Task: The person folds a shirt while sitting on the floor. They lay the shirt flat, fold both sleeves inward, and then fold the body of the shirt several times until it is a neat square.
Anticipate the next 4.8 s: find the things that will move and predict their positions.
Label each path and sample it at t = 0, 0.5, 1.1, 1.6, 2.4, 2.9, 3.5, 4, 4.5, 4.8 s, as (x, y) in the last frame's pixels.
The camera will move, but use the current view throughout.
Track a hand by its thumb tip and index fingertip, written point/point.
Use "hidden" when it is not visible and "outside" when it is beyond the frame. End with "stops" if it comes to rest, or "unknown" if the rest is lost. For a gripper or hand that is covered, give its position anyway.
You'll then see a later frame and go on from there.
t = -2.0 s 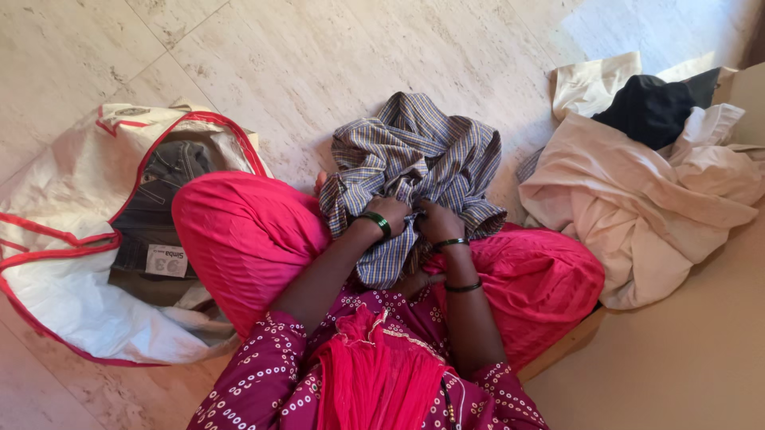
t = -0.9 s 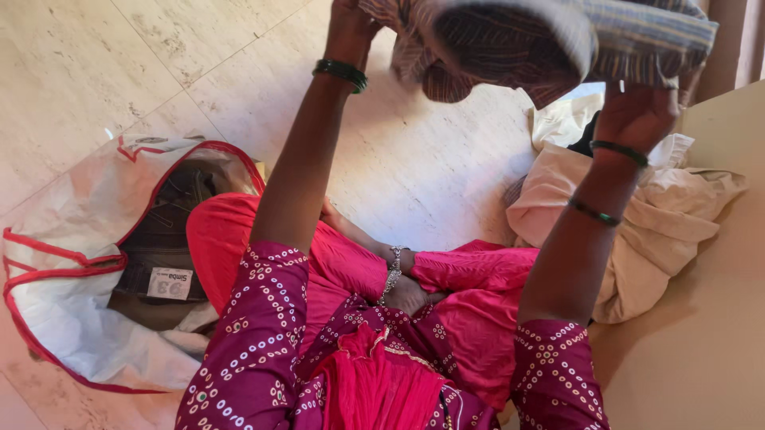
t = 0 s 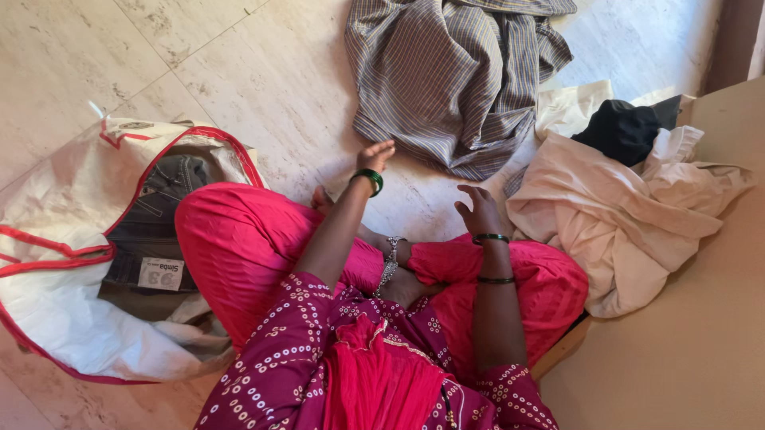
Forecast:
gray checked long-sleeved shirt: (452, 74) (360, 71) (358, 91) (351, 99) (389, 166) (367, 164) (383, 162) (400, 161) (421, 165) (434, 213)
left hand: (395, 149)/(394, 140) (331, 120)/(319, 99) (346, 164)/(342, 160) (196, 102)/(203, 107) (262, 132)/(242, 114) (226, 128)/(215, 109) (318, 161)/(327, 148) (336, 155)/(332, 138) (274, 163)/(274, 142) (246, 242)/(250, 231)
right hand: (457, 204)/(461, 187) (457, 192)/(463, 178) (451, 154)/(455, 146) (580, 183)/(557, 180) (553, 165)/(545, 158) (497, 182)/(516, 160) (555, 170)/(562, 158) (565, 175)/(582, 158) (632, 183)/(660, 171) (677, 257)/(687, 253)

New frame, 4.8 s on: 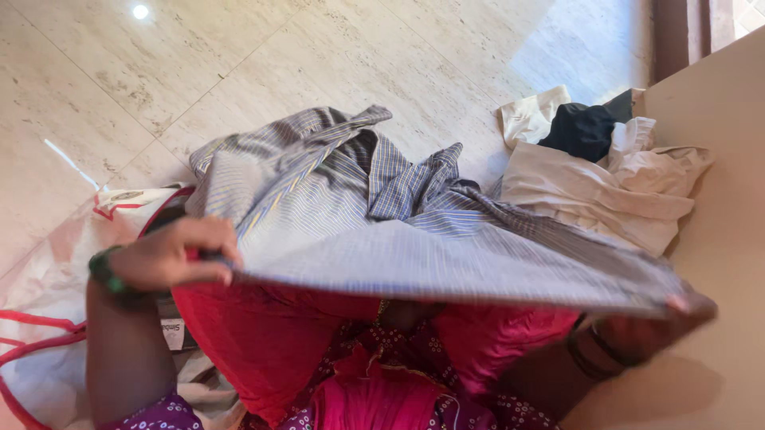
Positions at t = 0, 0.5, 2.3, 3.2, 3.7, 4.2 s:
gray checked long-sleeved shirt: (400, 239) (398, 282) (391, 57) (362, 144) stops
left hand: (229, 282)/(233, 272) (267, 265)/(271, 244) (238, 59)/(240, 54) (262, 212)/(268, 204) stops
right hand: (622, 252)/(630, 247) (637, 268)/(640, 264) (580, 141)/(585, 140) (459, 240)/(456, 235) (457, 201)/(452, 193) (465, 211)/(470, 206)

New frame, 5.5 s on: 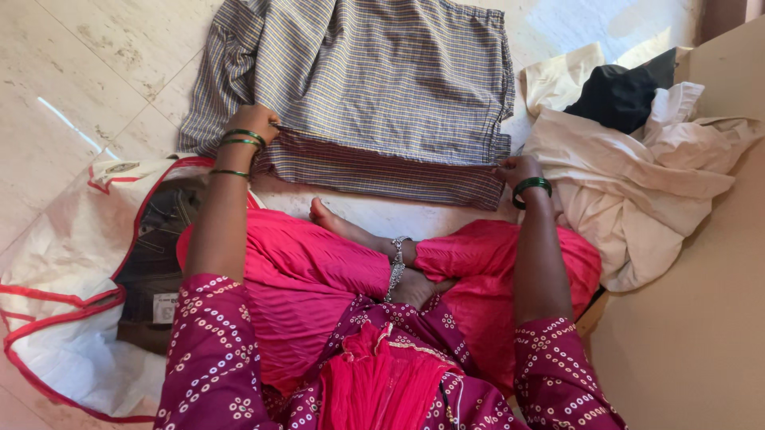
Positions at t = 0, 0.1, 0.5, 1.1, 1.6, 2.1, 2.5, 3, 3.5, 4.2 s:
gray checked long-sleeved shirt: (371, 93) (368, 89) (359, 76) (361, 78) (363, 82) (359, 79) (374, 72) (365, 91) (372, 97) (355, 93)
left hand: (274, 130)/(278, 121) (281, 119)/(284, 113) (273, 88)/(275, 83) (244, 93)/(219, 62) (197, 131)/(190, 131) (254, 118)/(262, 115) (301, 108)/(292, 92) (289, 144)/(314, 148) (265, 152)/(282, 139) (209, 159)/(207, 154)
right hand: (494, 172)/(502, 168) (494, 163)/(500, 160) (485, 138)/(494, 136) (483, 136)/(495, 129) (488, 158)/(500, 142) (447, 169)/(449, 158) (435, 177)/(436, 168) (433, 178)/(435, 171) (447, 168)/(429, 164) (434, 180)/(444, 161)

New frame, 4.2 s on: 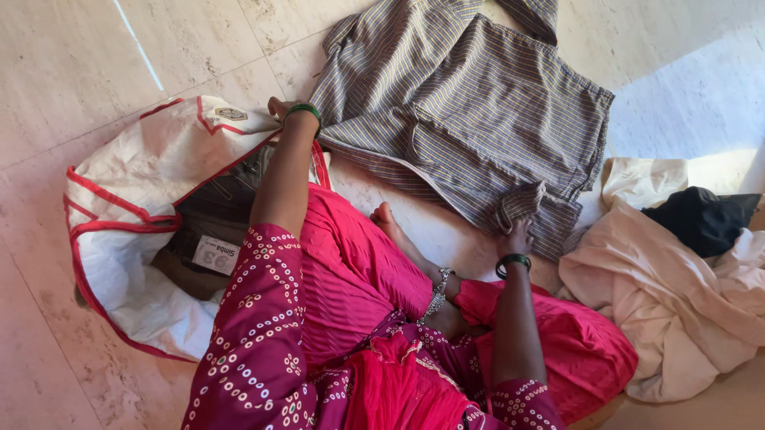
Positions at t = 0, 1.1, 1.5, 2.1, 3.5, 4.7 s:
gray checked long-sleeved shirt: (460, 119) (431, 97) (437, 103) (443, 103) (440, 104) (436, 100)
left hand: (305, 128)/(303, 123) (294, 111)/(285, 73) (389, 187)/(379, 180) (314, 86)/(317, 108) (305, 105)/(310, 121) (305, 110)/(313, 116)
right hand: (497, 224)/(515, 211) (529, 209)/(537, 204) (561, 151)/(551, 147) (527, 217)/(539, 211) (531, 196)/(552, 197) (527, 212)/(575, 178)

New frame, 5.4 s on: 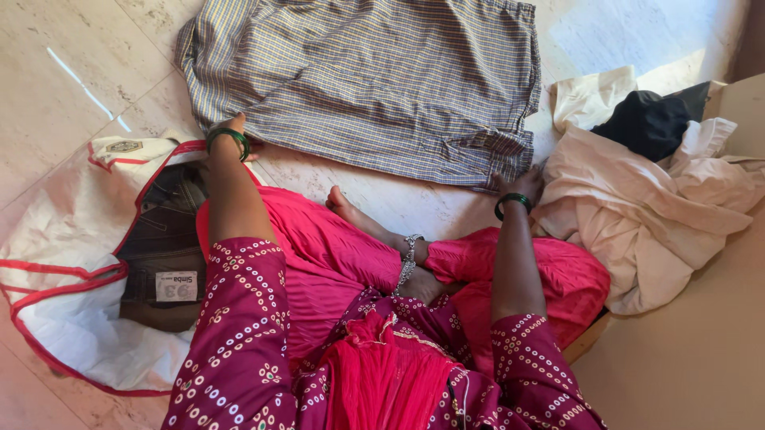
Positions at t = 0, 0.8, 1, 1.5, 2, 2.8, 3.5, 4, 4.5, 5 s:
gray checked long-sleeved shirt: (368, 81) (388, 89) (386, 87) (378, 92) (371, 108) (371, 107) (377, 111) (369, 118) (371, 129) (370, 134)
left hand: (243, 113)/(246, 128) (242, 135)/(223, 131) (253, 144)/(229, 115) (219, 149)/(207, 129) (213, 134)/(199, 120) (275, 153)/(260, 103) (270, 129)/(254, 85) (264, 141)/(235, 96) (266, 149)/(240, 127) (257, 92)/(250, 77)
right hand: (495, 173)/(543, 157) (515, 189)/(548, 174) (514, 187)/(546, 167) (521, 186)/(553, 165) (509, 196)/(532, 182) (498, 138)/(507, 134) (543, 114)/(557, 112) (471, 154)/(492, 130) (474, 164)/(494, 142) (498, 124)/(503, 119)

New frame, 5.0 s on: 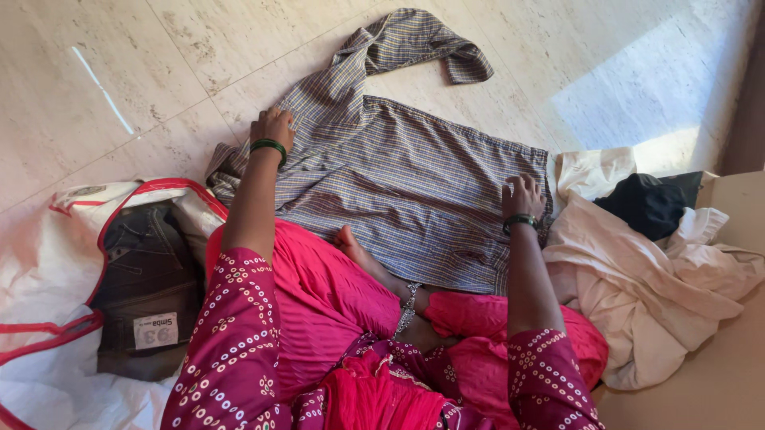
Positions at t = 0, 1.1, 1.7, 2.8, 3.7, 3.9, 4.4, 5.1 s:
gray checked long-sleeved shirt: (388, 182) (392, 182) (394, 178) (393, 186) (392, 198) (401, 202) (398, 202) (397, 196)
left hand: (291, 134)/(287, 120) (309, 92)/(303, 81) (273, 48)/(271, 36) (262, 132)/(275, 127) (362, 176)/(360, 161) (359, 212)/(364, 213) (326, 158)/(344, 146) (303, 172)/(309, 169)
right hand: (507, 185)/(512, 180) (550, 145)/(556, 146) (562, 165)/(565, 160) (519, 218)/(517, 207) (433, 213)/(433, 205) (443, 192)/(447, 183) (428, 189)/(429, 176) (444, 193)/(455, 179)

